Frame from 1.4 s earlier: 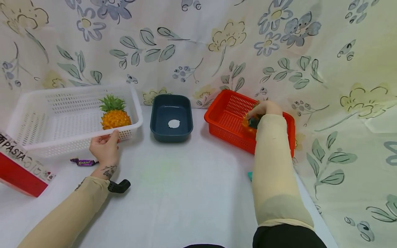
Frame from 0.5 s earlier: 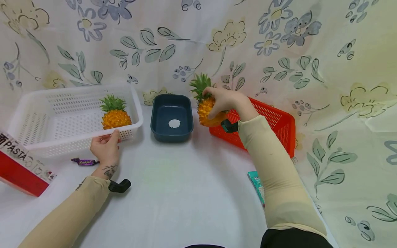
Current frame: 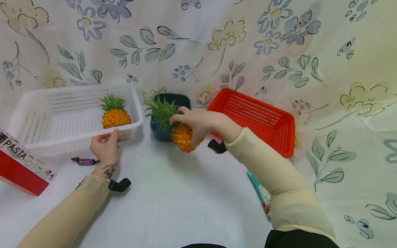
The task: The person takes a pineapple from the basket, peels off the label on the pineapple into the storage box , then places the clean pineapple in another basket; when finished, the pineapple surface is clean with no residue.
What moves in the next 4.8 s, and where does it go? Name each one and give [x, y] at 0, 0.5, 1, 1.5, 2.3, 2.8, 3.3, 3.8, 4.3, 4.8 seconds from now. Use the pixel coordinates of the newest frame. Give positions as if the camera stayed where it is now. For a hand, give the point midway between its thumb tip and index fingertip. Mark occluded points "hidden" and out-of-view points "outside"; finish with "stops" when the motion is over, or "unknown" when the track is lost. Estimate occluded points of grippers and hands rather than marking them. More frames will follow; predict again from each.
pineapple: [177, 129] [168, 149] [169, 163] [169, 164] [171, 166] [173, 163] [172, 163] [171, 157] [170, 151] [170, 151]
round gold label: hidden hidden hidden hidden hidden [186, 154] [187, 155] [184, 146] [183, 141] [183, 141]
left hand: [111, 131] [111, 131] [111, 130] [113, 131] [153, 153] [154, 158] [152, 159] [151, 152] [150, 146] [150, 146]
right hand: [179, 138] [173, 159] [175, 171] [175, 172] [177, 171] [185, 146] [186, 161] [184, 153] [183, 147] [186, 135]

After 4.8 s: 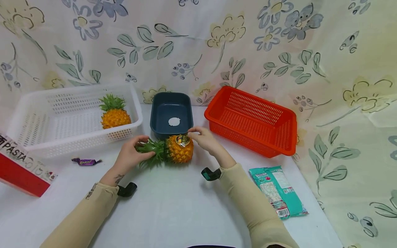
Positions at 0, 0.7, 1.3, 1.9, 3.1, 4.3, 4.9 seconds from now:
round gold label: [183, 140] [182, 139] [182, 140] [184, 118] [177, 131] stops
left hand: [150, 146] [151, 146] [150, 146] [150, 146] [151, 146] [150, 147] [161, 139]
right hand: [186, 134] [185, 133] [187, 138] [189, 123] [188, 117] [227, 128] [227, 127]

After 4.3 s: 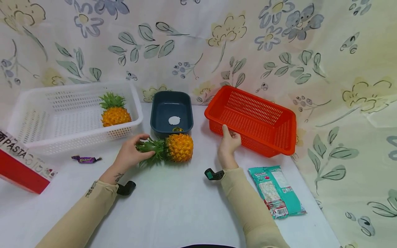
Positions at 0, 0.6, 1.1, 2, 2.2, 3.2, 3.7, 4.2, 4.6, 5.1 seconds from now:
pineapple: [170, 149] [171, 149] [171, 149] [169, 150] [166, 153] [147, 168] [145, 168] [145, 166] [142, 167] [140, 168]
left hand: [150, 145] [161, 137] [189, 140] [188, 145] [185, 151] [153, 181] [159, 157] [157, 165] [154, 168] [152, 172]

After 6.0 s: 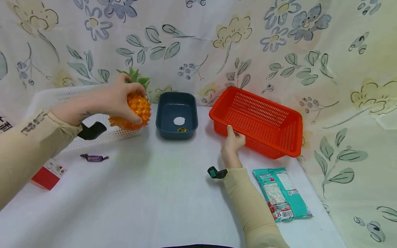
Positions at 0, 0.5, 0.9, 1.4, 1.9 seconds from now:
pineapple: [131, 104] [98, 86] [92, 106] [92, 112] [93, 117]
left hand: [143, 108] [111, 90] [100, 103] [101, 109] [116, 104]

